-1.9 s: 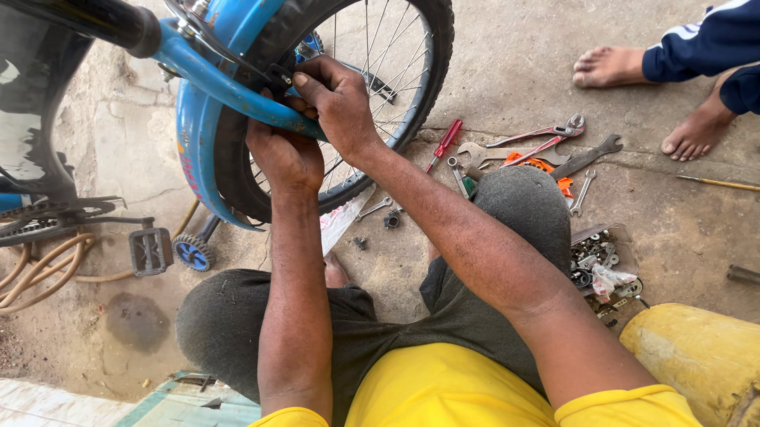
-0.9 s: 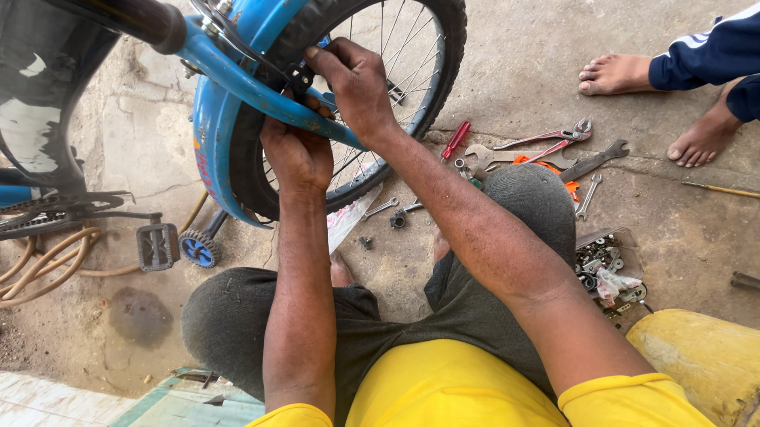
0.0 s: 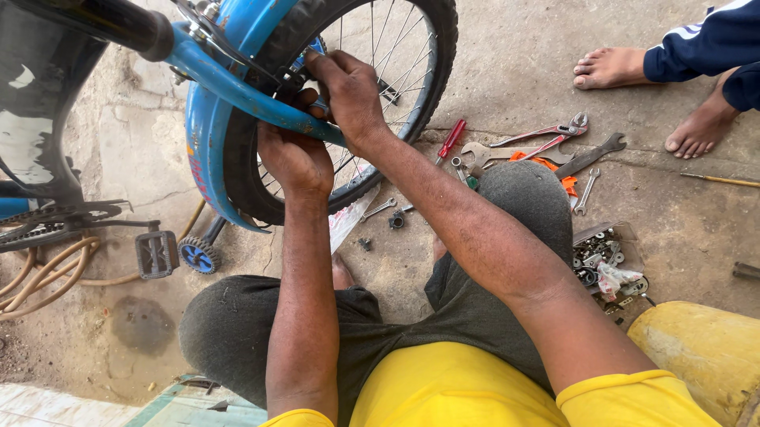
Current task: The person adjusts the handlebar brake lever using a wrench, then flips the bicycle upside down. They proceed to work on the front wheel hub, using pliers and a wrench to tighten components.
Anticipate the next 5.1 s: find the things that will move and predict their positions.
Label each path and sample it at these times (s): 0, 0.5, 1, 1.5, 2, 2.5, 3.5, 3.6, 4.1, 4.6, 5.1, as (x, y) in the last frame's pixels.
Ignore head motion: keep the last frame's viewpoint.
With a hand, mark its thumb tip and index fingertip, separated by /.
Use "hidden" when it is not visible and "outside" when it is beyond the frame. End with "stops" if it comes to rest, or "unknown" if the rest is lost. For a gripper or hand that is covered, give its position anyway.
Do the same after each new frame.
blue and black child's bicycle: (214, 77) (213, 71) (205, 75) (192, 148) (196, 153) (222, 161) (229, 139) (225, 137) (285, 170) (280, 178) (204, 159)
red-handled pliers: (547, 135) (547, 135) (547, 135) (547, 135) (547, 135) (547, 135) (547, 135) (547, 135) (547, 135) (547, 135) (555, 152)
black brake pad: hidden (365, 31) (370, 61) (361, 131) (364, 136) hidden hidden (371, 261) stops
left hand: (262, 110)/(287, 88) (315, 88)/(306, 90) (309, 102)/(312, 99) (259, 154)/(252, 146) (266, 145)/(254, 145) (267, 144)/(266, 145) (274, 119)/(270, 122) (272, 116)/(270, 120) (236, 158)/(251, 157) (253, 153)/(241, 151) (296, 164)/(278, 158)
right hand: (314, 57)/(313, 76) (379, 8)/(361, 20) (353, 42)/(351, 27) (351, 130)/(349, 129) (351, 133)/(348, 134) (377, 188)/(381, 191) (357, 239)/(347, 235) (373, 221)/(356, 216) (524, 162)/(529, 162) (493, 171)/(491, 164) (517, 151)/(567, 148)

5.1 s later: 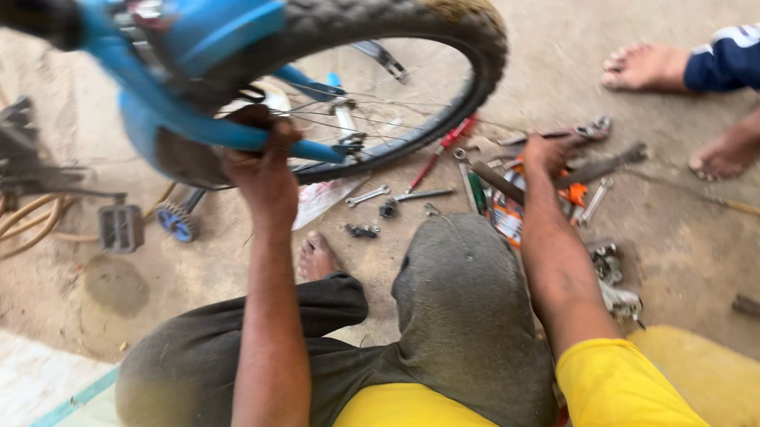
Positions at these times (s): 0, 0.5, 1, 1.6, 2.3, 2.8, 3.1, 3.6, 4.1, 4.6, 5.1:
blue and black child's bicycle: (172, 104) (148, 111) (138, 120) (132, 126) (140, 110) (182, 127) (137, 98) stops
red-handled pliers: (570, 138) (553, 137) (645, 110) (294, 234) (288, 203) (293, 214) (301, 200) (311, 169) (298, 194) (298, 211) (311, 237)
red screwdriver: (444, 145) (444, 145) (444, 145) (444, 145) (444, 145) (444, 145) (444, 145) (438, 142) (287, 208) outside (315, 116)
left hand: (284, 121)/(265, 113) (289, 121)/(271, 111) (286, 110)/(269, 110) (287, 113)/(269, 113) (286, 117)/(278, 114) (290, 147)/(280, 141) (394, 194)/(393, 188) (418, 177)/(418, 170) (298, 245)/(301, 239) (110, 229)/(13, 192) (309, 111)/(315, 44)
right hand: (530, 133)/(583, 135) (523, 147)/(571, 130) (622, 180)/(628, 120) (321, 254)/(284, 211) (329, 251)/(275, 205) (334, 206)/(273, 207) (332, 204)/(280, 226) (344, 198)/(298, 228) (334, 192)/(286, 219) (328, 201)/(283, 231) (325, 193)/(286, 217)

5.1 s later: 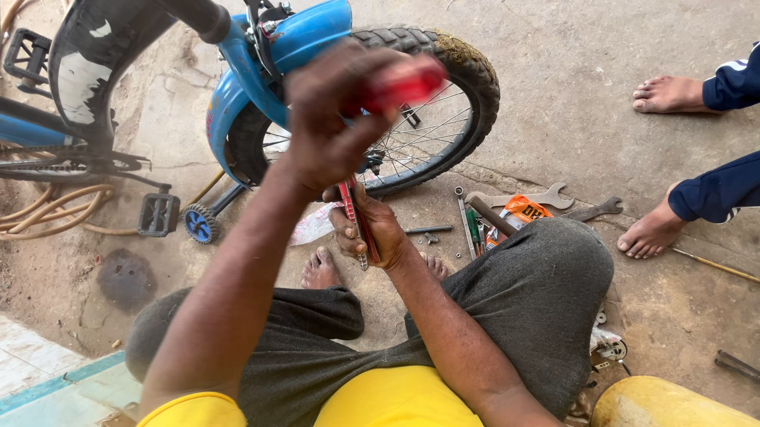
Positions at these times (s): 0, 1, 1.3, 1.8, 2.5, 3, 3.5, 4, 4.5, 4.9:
red-handled pliers: (351, 202) (348, 177) (337, 164) (338, 156) (330, 153) (305, 158) (300, 139) (334, 179) (342, 224) (330, 290)
red screwdriver: (398, 89) (433, 1) outside outside (428, 2) (428, 14) (434, 19) (444, 28) (485, 246) (208, 245)
left hand: (387, 95)/(401, 58) (421, 20)/(426, 3) (412, 4)/(403, 18) (424, 30)/outside (430, 32)/outside (437, 42)/(432, 5) (428, 37)/(435, 20) (433, 35)/(439, 20) (504, 217)/(514, 216) (271, 222)/(271, 216)
right hand: (363, 181)/(330, 192) (365, 172)/(331, 178) (355, 187)/(327, 174) (358, 194)/(328, 184) (359, 194)/(322, 184) (374, 200)/(324, 202) (363, 211)/(335, 210) (352, 197)/(326, 202) (344, 231)/(338, 221) (351, 285)/(352, 286)

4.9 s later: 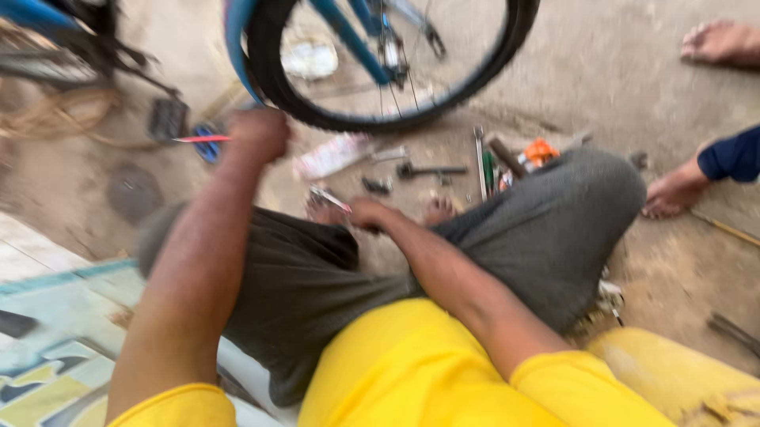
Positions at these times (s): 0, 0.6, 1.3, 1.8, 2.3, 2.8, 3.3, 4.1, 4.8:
blue and black child's bicycle: (297, 30) (322, 98) (317, 60) outside outside outside outside outside outside
red-handled pliers: (335, 202) (353, 193) stops
red screwdriver: (220, 138) (257, 138) stops
brake pad with metal bolt: (368, 183) (368, 183) hidden hidden (420, 117) (424, 119) (410, 118) (410, 125) outside
left hand: (283, 134)/(283, 129) (353, 132)/(346, 116) (372, 86)/(364, 70) (384, 117)/(376, 105) (418, 109)/(410, 108) (427, 98)/(419, 97) (418, 96)/(409, 101) (418, 98)/(410, 102) outside
right hand: (352, 218)/(352, 221) (397, 192)/(397, 186) (407, 212)/(412, 199) (382, 200)/(381, 196) (413, 132)/(416, 121) (434, 106)/(421, 110) (422, 108)/(421, 108) (421, 103)/(410, 108) outside

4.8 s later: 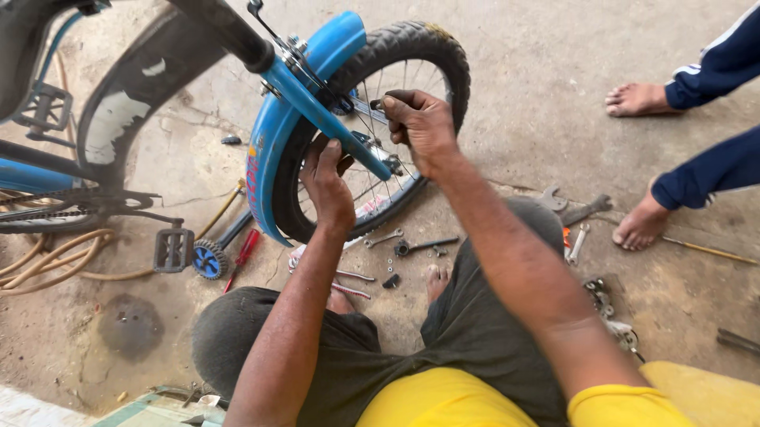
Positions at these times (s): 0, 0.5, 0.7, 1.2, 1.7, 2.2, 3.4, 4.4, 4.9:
blue and black child's bicycle: (303, 104) (304, 110) (303, 114) (309, 119) (306, 124) (303, 122) (307, 120) (301, 116) (300, 112)
brake pad with metal bolt: (378, 106) (350, 118) (350, 120) (356, 122) (352, 127) (351, 126) (356, 125) (353, 124) (353, 119)
right hand: (381, 99)/(383, 98) (359, 104)/(360, 111) (360, 105)/(357, 113) (363, 112)/(363, 111) (362, 112)/(363, 120) (359, 110)/(356, 117) (369, 126)/(372, 122) (358, 136)/(362, 126) (357, 129)/(363, 124)

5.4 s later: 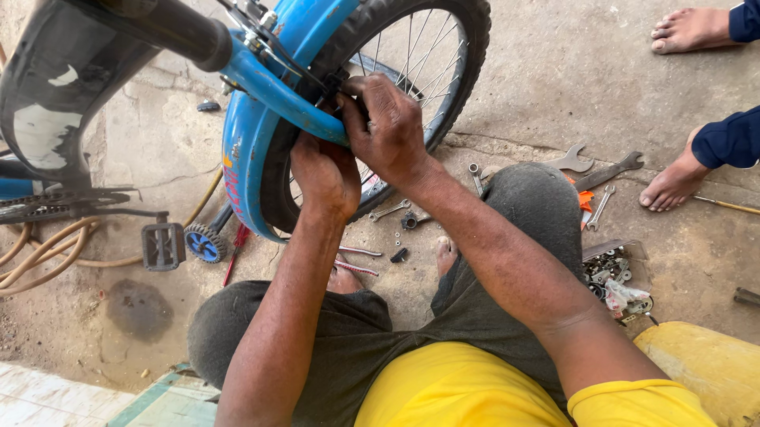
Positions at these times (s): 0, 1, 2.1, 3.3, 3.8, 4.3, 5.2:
blue and black child's bicycle: (266, 89) (267, 88) (282, 128) (264, 110) (279, 153) (279, 188) (277, 108)
black brake pad: (400, 255) (400, 255) (400, 255) (400, 255) (400, 255) (404, 264) (349, 145)
brake pad with metal bolt: (335, 88) (337, 84) hidden (326, 105) hidden hidden hidden
left hand: (315, 119)/(331, 100) (311, 112)/(327, 91) (310, 115)/(337, 96) (298, 131)/(325, 134) (343, 126)/(334, 129) (354, 136)/(340, 142) (307, 128)/(333, 110)

